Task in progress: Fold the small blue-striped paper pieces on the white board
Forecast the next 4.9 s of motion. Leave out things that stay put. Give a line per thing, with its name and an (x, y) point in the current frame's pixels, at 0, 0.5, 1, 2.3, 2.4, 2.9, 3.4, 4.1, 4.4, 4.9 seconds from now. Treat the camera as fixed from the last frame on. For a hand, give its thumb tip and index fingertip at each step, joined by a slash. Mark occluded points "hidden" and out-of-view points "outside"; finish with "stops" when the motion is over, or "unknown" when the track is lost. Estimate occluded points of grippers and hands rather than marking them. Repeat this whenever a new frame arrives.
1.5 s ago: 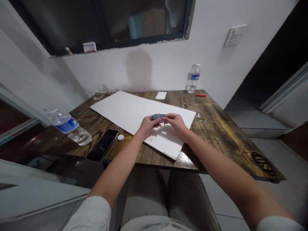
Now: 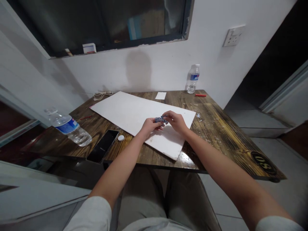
blue-striped paper piece: hidden hidden hidden hidden (168, 122) (169, 115) (171, 124) stops
right hand: (163, 117)/(163, 117) (164, 119)/(163, 118) (163, 119)/(162, 118) (163, 118)/(164, 120) (163, 118)/(164, 120) (171, 110)/(171, 113) (172, 120)/(170, 120) (167, 120)/(170, 119) (161, 122)/(166, 123) (163, 120)/(165, 119)

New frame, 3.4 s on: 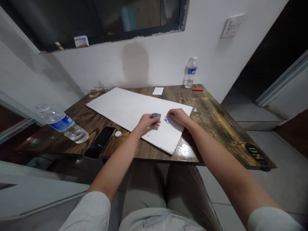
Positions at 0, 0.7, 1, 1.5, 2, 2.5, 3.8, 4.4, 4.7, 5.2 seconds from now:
right hand: (168, 115)/(166, 116) (163, 116)/(166, 114) (157, 117)/(162, 118) (158, 115)/(161, 115) (160, 115)/(162, 112) (158, 115)/(162, 116) (159, 114)/(162, 113) stops

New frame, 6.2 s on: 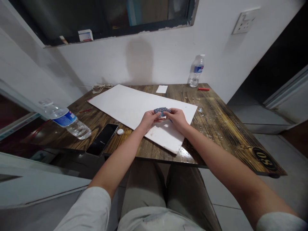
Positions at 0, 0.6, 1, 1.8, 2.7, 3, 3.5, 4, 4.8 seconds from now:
blue-striped paper piece: hidden hidden (175, 105) hidden hidden hidden (184, 115) stops
right hand: (163, 112)/(166, 115) (162, 113)/(165, 116) (172, 106)/(174, 108) (170, 109)/(173, 107) (165, 109)/(168, 110) (165, 109)/(168, 109) (160, 115)/(163, 113) (162, 112)/(166, 112) (162, 113)/(164, 113)

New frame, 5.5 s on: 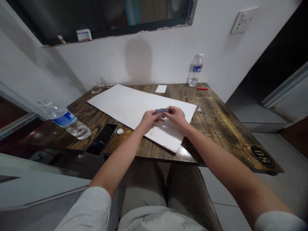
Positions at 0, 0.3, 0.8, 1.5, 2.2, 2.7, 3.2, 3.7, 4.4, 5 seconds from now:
bunch of blue-striped paper pieces: (161, 111) (159, 111) (159, 110) (161, 111) (162, 114) (162, 113) (160, 112) (151, 107) (151, 107) (158, 109)
blue-striped paper piece: hidden hidden hidden hidden hidden hidden (174, 104) (166, 117) (161, 123) (160, 124)
left hand: (163, 113)/(163, 114) (162, 111)/(163, 112) (160, 110)/(161, 112) (163, 112)/(162, 114) (166, 115)/(163, 117) (165, 113)/(166, 114) (164, 112)/(164, 113) (154, 106)/(155, 107) (154, 106)/(156, 107) (162, 109)/(161, 112)
right hand: (163, 113)/(165, 114) (164, 110)/(167, 112) (163, 110)/(165, 111) (163, 113)/(164, 110) (161, 115)/(163, 113) (164, 111)/(166, 112) (173, 103)/(175, 104) (163, 118)/(165, 118) (165, 123)/(163, 123) (161, 112)/(164, 109)

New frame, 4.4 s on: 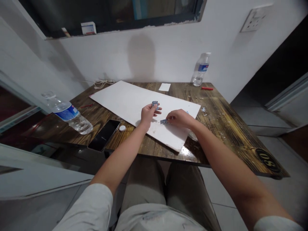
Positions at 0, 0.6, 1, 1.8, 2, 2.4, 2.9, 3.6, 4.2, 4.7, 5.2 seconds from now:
bunch of blue-striped paper pieces: (155, 105) (161, 107) (166, 109) (163, 108) stops
left hand: (157, 104)/(159, 105) (166, 107)/(165, 110) (167, 108)/(168, 111) (164, 107)/(162, 108) (164, 107)/(161, 108) (167, 110)/(164, 111) (166, 107)/(166, 109) (164, 107)/(163, 109) (165, 107)/(163, 109) stops
right hand: (168, 122)/(166, 122) (165, 110)/(167, 108) (168, 106)/(172, 108) (167, 110)/(171, 104) (167, 109)/(170, 108) (166, 110)/(170, 107) (167, 109)/(171, 110) (167, 108)/(169, 110) (166, 108)/(169, 110) (164, 111)/(167, 112) (167, 108)/(171, 108)

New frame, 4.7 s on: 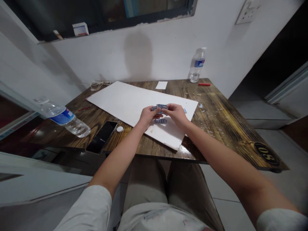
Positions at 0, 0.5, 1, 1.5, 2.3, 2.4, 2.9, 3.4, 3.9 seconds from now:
blue-striped paper piece: hidden hidden (165, 106) (164, 112) (168, 134) stops
right hand: (161, 110)/(164, 111) (164, 107)/(167, 107) (164, 107)/(166, 108) (164, 115)/(165, 112) (161, 112)/(165, 110) (161, 110)/(165, 108) (164, 107)/(167, 108) (163, 108)/(166, 109) (165, 104)/(166, 106)

